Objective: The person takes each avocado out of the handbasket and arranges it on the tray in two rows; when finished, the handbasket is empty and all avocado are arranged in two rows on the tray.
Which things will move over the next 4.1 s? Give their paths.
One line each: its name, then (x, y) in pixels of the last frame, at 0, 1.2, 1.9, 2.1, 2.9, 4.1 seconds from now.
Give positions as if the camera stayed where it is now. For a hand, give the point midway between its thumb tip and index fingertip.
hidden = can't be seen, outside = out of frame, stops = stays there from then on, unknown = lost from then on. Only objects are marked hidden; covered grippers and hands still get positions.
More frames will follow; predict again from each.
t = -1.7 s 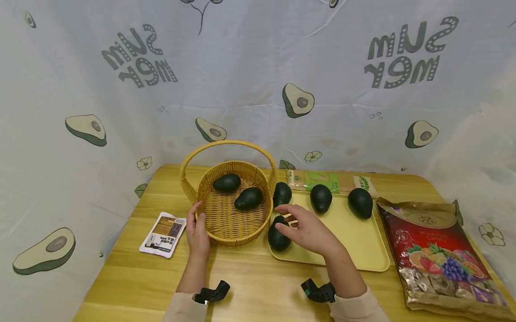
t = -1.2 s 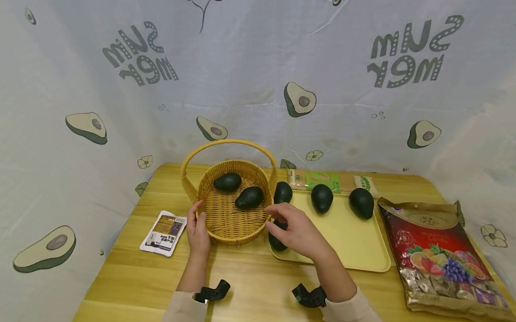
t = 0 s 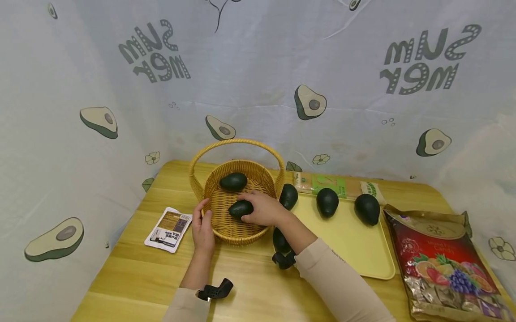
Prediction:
dark green avocado: (242, 209) (263, 202) (298, 209) (305, 213) (333, 237) (335, 250)
right hand: (248, 209) (269, 204) (303, 205) (310, 210) (337, 228) (341, 241)

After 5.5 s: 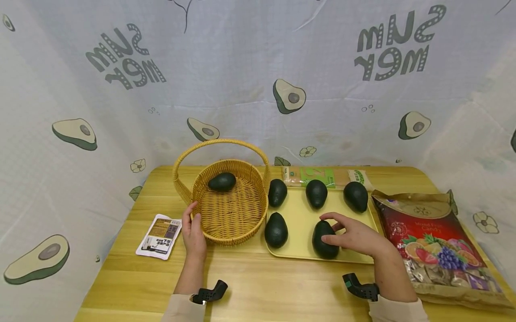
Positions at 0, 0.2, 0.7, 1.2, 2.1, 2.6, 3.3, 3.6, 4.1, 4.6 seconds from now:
right hand: (332, 230) (331, 230) (334, 215) (310, 221) (255, 240) (252, 228) (219, 188) (222, 178) (225, 185) (226, 184)

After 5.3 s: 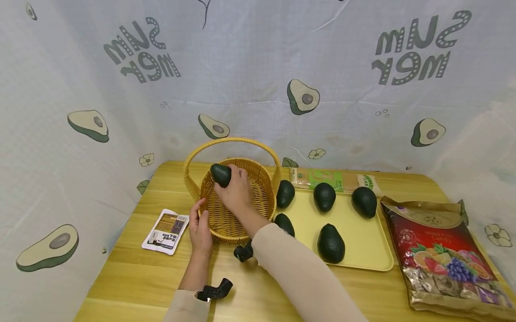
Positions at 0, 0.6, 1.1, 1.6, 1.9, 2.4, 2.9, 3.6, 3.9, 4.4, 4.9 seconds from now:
dark green avocado: (222, 175) (224, 181) (240, 190) (269, 195) (288, 199) (326, 203) (352, 221) (378, 244) (378, 246) (379, 246) (375, 244)
right hand: (230, 174) (230, 182) (245, 189) (274, 193) (295, 196) (334, 192) (357, 208) (383, 230) (383, 234) (385, 234) (381, 237)

